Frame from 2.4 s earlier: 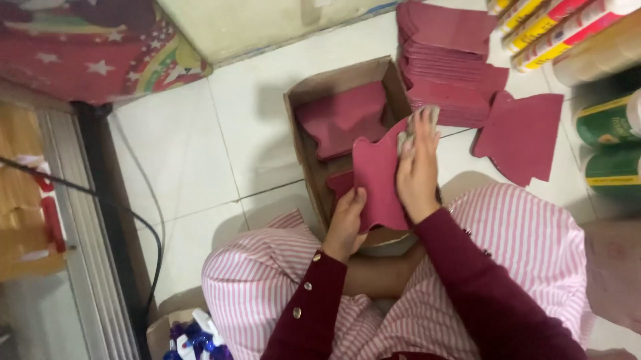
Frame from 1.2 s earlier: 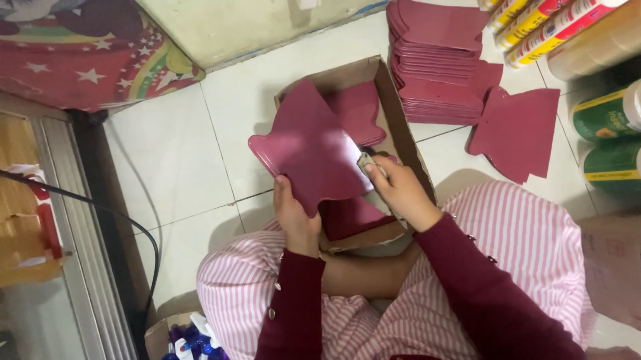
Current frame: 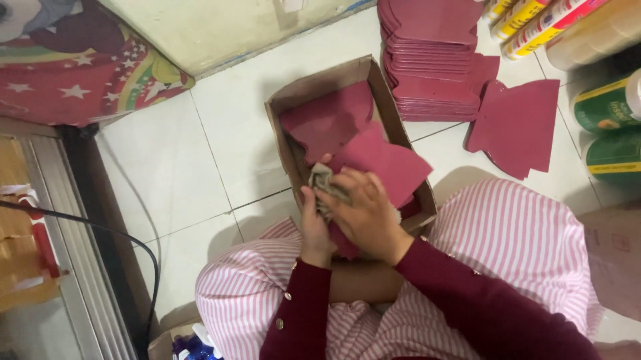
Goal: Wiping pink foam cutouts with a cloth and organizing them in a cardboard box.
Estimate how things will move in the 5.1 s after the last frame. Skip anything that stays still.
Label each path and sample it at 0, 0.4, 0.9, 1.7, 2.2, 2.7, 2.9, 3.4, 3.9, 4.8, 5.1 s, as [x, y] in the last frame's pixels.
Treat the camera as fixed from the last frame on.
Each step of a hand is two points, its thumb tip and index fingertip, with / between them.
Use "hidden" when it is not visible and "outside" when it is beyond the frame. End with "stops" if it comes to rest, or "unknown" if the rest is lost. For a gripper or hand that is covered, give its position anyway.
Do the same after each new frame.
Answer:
crumpled beige cloth: [324, 186] [373, 134] [373, 138] [404, 116] [369, 218] [336, 171] [353, 143] [508, 122] [475, 138] [479, 141] [539, 144]
pink foam cutout: [381, 172] [360, 198] [362, 195] [359, 177] [307, 205] [338, 216] [342, 201] [375, 186] [383, 193] [381, 196] [330, 190]
pink foam cutout: [516, 126] [516, 126] [516, 126] [516, 126] [516, 126] [516, 126] [516, 126] [516, 126] [526, 117] [531, 119] [514, 87]
left hand: [302, 186]/[325, 162] [314, 181]/[339, 154] [321, 181]/[349, 170] [309, 180]/[334, 170] [236, 174]/[272, 158] [322, 184]/[349, 170] [320, 174]/[345, 155] [368, 194]/[353, 183] [357, 197]/[352, 175] [367, 209]/[363, 169] [373, 184]/[366, 158]
right hand: [324, 214]/[319, 194] [383, 155]/[383, 120] [386, 156]/[380, 124] [416, 136]/[415, 105] [365, 229]/[368, 211] [341, 186]/[337, 151] [351, 162]/[351, 126] [500, 123]/[506, 107] [469, 144]/[489, 127] [479, 134]/[495, 117] [525, 146]/[554, 133]

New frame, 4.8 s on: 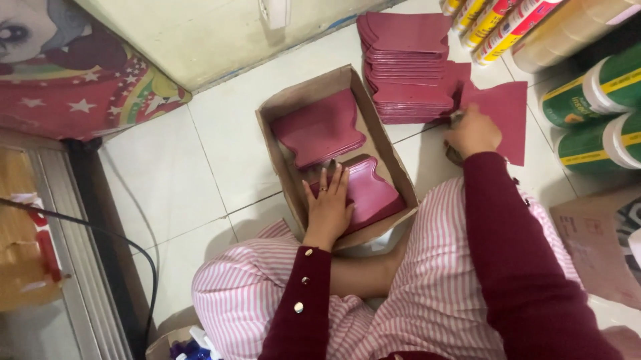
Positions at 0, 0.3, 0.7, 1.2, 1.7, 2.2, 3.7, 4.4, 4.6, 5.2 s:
crumpled beige cloth: [455, 140] [497, 133] [370, 176] [326, 167] [348, 172] [380, 132] [354, 182] [369, 147] [383, 132] [352, 153]
pink foam cutout: [365, 194] [314, 187] stops
pink foam cutout: [498, 116] [468, 84] [322, 164] [359, 164] [352, 196] [360, 193] [330, 163] [319, 159] [320, 155] [345, 188]
left hand: [353, 207]/[347, 170] [353, 180]/[347, 158] [304, 177]/[307, 163] [321, 179]/[340, 170] [345, 190]/[348, 203] [344, 193]/[347, 213] [300, 189]/[314, 180] [273, 177]/[297, 159] [278, 172]/[291, 156] [321, 184]/[347, 177]
right hand: [454, 134]/[468, 118] [487, 137]/[507, 122] [348, 179]/[363, 159] [340, 185]/[325, 159] [339, 170]/[338, 163] [382, 131]/[376, 118] [367, 183]/[363, 154] [364, 145]/[359, 131] [380, 135]/[385, 117] [352, 157]/[349, 124]

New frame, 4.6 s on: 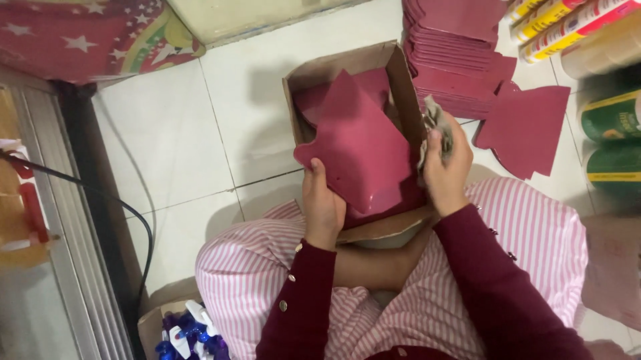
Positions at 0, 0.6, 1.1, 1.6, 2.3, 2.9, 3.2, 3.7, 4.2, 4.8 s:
crumpled beige cloth: [435, 128] [401, 148] [438, 138] [364, 229] [355, 169] [452, 115] [350, 183] [413, 121] [341, 195] [471, 111]
pink foam cutout: [356, 143] [375, 182] [378, 178] [336, 163] [387, 166] [386, 187] [386, 172] [379, 191] [369, 151] [383, 173]
left hand: [310, 156]/[323, 139] [354, 175]/[382, 171] [352, 172]/[362, 164] [293, 156]/[290, 136] [323, 161]/[354, 144] [338, 183]/[362, 151] [335, 168]/[364, 148] [334, 177]/[379, 160] [308, 165]/[340, 151] [316, 172]/[357, 156]
right hand: [432, 131]/[439, 112] [400, 152]/[403, 115] [428, 135]/[433, 119] [370, 229]/[350, 218] [353, 178]/[352, 144] [457, 129]/[461, 105] [368, 192]/[371, 158] [414, 134]/[417, 114] [338, 201]/[336, 167] [479, 105]/[470, 104]

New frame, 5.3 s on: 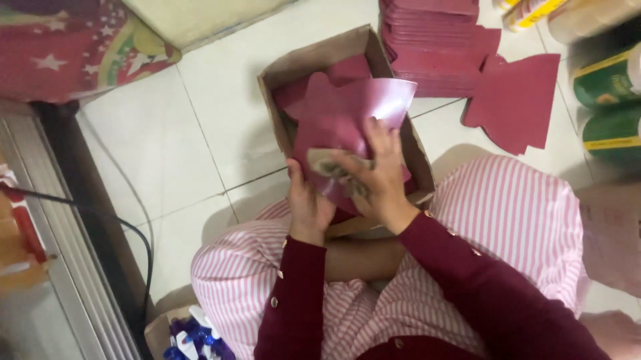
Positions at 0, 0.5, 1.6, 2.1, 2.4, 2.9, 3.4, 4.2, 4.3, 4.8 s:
crumpled beige cloth: [337, 170] [459, 87] [364, 149] [363, 142] [501, 92] [476, 119] [379, 254] [347, 155] [337, 181] [336, 206]
pink foam cutout: [346, 130] [378, 150] [327, 97] stops
pink foam cutout: [514, 100] [514, 100] [514, 100] [514, 100] [514, 100] [533, 92] [360, 173] [360, 194] [375, 182] [369, 178]
left hand: [287, 156]/[323, 143] [320, 167]/[342, 151] [353, 154]/[337, 125] [357, 158]/[338, 127] [360, 164]/[349, 136] [360, 177]/[353, 151] [331, 172]/[331, 161] [325, 186]/[349, 176] [325, 184]/[349, 175] [315, 184]/[345, 179]
right hand: [338, 178]/[332, 152] [465, 92]/[472, 75] [357, 126]/[358, 139] [354, 107]/[360, 122] [513, 75]/[515, 51] [484, 105]/[497, 108] [367, 249]/[355, 238] [350, 176]/[348, 141] [341, 206]/[335, 181] [336, 225]/[342, 208]

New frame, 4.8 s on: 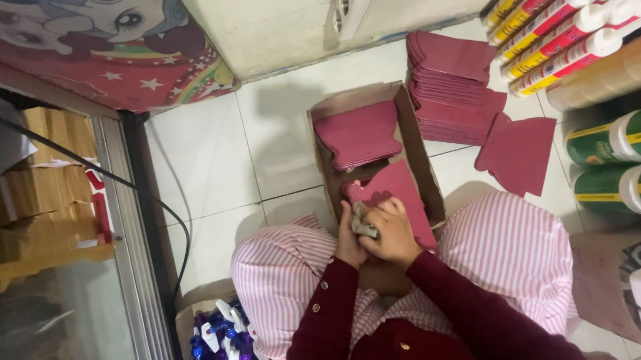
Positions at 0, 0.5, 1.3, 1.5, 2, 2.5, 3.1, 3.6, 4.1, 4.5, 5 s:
crumpled beige cloth: [362, 222] [386, 205] [370, 162] [391, 161] [431, 194] [374, 204] [361, 185] [347, 188] [391, 159] [355, 202] [369, 185]
pink foam cutout: [391, 202] [359, 188] [380, 209] [372, 190] [381, 187] [377, 190] [385, 193] [389, 173] [369, 194] [380, 173] [373, 178]
left hand: [344, 202]/[369, 200] [315, 187]/[344, 179] [348, 198]/[367, 191] [326, 191]/[349, 181] [333, 192]/[342, 173] [335, 195]/[336, 184] [325, 192]/[349, 179] [326, 200]/[344, 185] [330, 202]/[347, 203] [327, 195]/[353, 191] [319, 195]/[341, 183]
right hand: [360, 238]/[367, 224] [394, 219]/[385, 196] [378, 176]/[368, 153] [396, 172]/[394, 154] [429, 201]/[426, 187] [380, 230]/[368, 205] [376, 195]/[367, 170] [351, 201]/[335, 188] [399, 168]/[390, 145] [361, 212]/[345, 196] [370, 196]/[359, 181]

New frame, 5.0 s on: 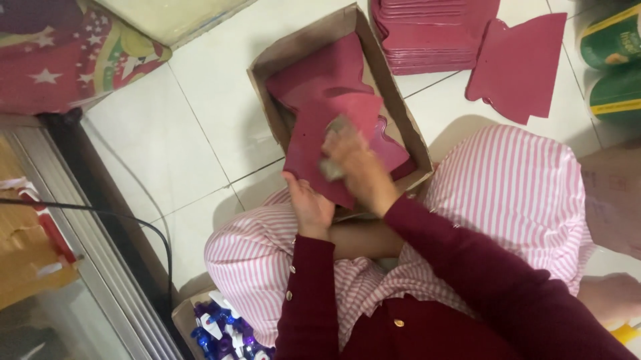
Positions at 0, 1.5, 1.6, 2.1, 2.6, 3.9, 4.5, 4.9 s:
crumpled beige cloth: [335, 148] [390, 106] [407, 130] [408, 171] [347, 208] [469, 84] [547, 73] [359, 239]
pink foam cutout: [330, 143] [352, 166] [341, 169] [406, 126] [372, 135] [411, 158] [414, 166] [414, 166]
pink foam cutout: [518, 65] [518, 65] [518, 65] [518, 65] [518, 65] [528, 65] [523, 37] [343, 146]
left hand: [282, 169]/[306, 150] [279, 169]/[302, 153] [280, 166]/[298, 154] [323, 153]/[300, 143] [325, 162]/[320, 147] [361, 179]/[346, 132] [368, 165]/[347, 131] [316, 164]/[308, 142]
right hand: [340, 160]/[323, 144] [402, 118]/[386, 88] [399, 122]/[396, 99] [398, 178]/[402, 152] [351, 216]/[336, 199] [470, 93]/[477, 83] [548, 70]/[549, 76] [366, 239]/[344, 227]

